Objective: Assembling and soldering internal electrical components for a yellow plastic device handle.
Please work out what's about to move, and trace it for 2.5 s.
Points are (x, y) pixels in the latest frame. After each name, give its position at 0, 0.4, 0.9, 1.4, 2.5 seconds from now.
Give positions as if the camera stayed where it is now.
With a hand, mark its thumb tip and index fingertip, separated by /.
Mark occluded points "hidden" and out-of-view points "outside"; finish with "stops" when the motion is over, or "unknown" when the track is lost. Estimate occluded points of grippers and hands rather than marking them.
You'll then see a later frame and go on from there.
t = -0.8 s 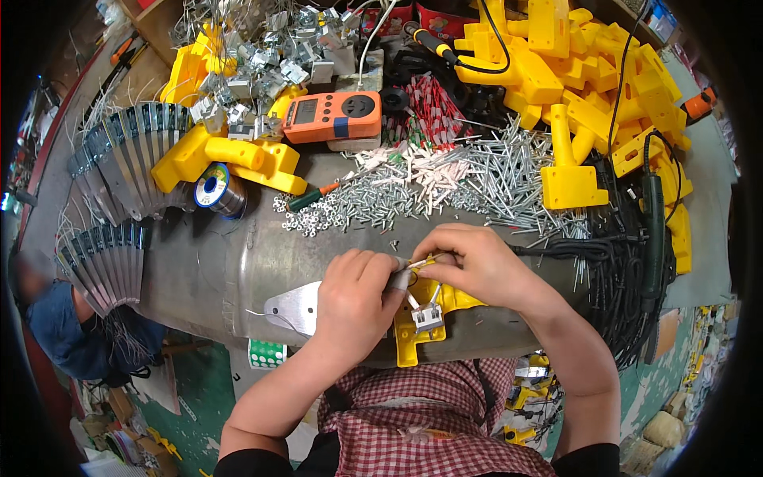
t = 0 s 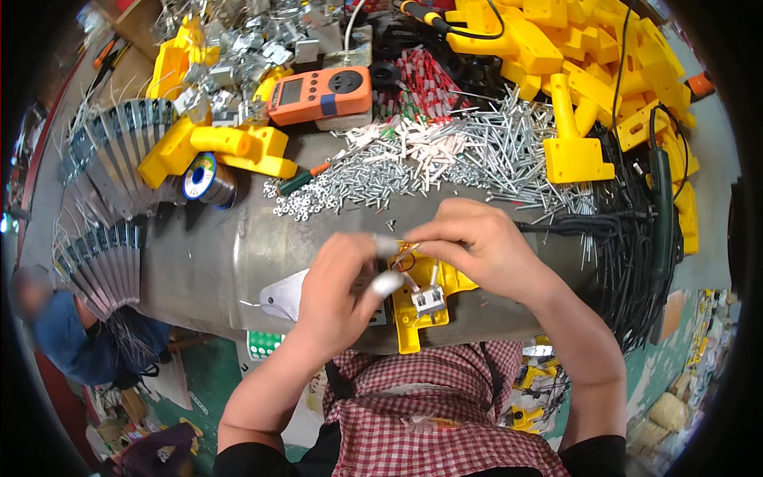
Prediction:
grey and white switch with wire leads: (428, 299) (423, 300) (416, 308) stops
thin insulated wire leads: (408, 247) (410, 227) stops
left hand: (392, 287)/(393, 259) (372, 281)/(403, 275) (366, 294)/(401, 290) (382, 301)/(403, 293) (398, 292)/(402, 282)
right hand: (426, 252)/(419, 236) (432, 330)/(447, 287) (424, 324)/(437, 295) (426, 322)/(437, 296) (424, 321)/(445, 303)

